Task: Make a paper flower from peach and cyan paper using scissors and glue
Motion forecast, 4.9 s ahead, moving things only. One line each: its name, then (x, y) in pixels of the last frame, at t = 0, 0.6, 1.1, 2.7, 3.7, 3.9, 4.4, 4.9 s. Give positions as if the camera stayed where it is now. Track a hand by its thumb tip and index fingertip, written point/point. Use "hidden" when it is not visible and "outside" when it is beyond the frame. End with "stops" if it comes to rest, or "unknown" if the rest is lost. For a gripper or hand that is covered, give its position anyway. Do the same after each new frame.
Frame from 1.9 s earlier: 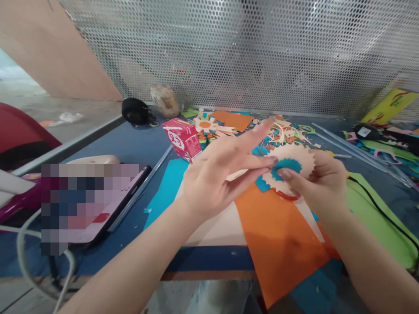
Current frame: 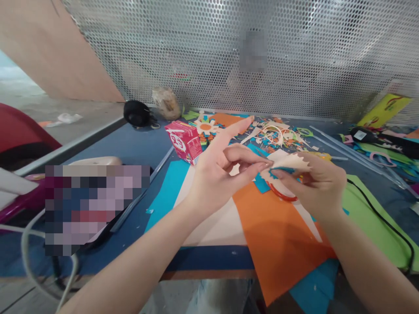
serrated peach paper disc with cyan center: (285, 171) (276, 171) (261, 173) (254, 165) (247, 199) (245, 200) (242, 201) (242, 201)
peach paper petal cutout: hidden hidden (236, 173) hidden (244, 169) (242, 167) (241, 167) (245, 164)
left hand: (265, 166)/(257, 121) (256, 172)/(283, 145) (238, 146)/(232, 110) (253, 166)/(246, 160) (236, 171)/(235, 151) (232, 169)/(235, 152) (232, 161)/(236, 157) (243, 164)/(240, 168)
right hand: (273, 172)/(277, 173) (267, 169)/(298, 181) (258, 170)/(273, 178) (257, 173)/(262, 160) (254, 192)/(249, 189) (251, 194)/(245, 191) (254, 180)/(247, 177) (310, 160)/(325, 159)

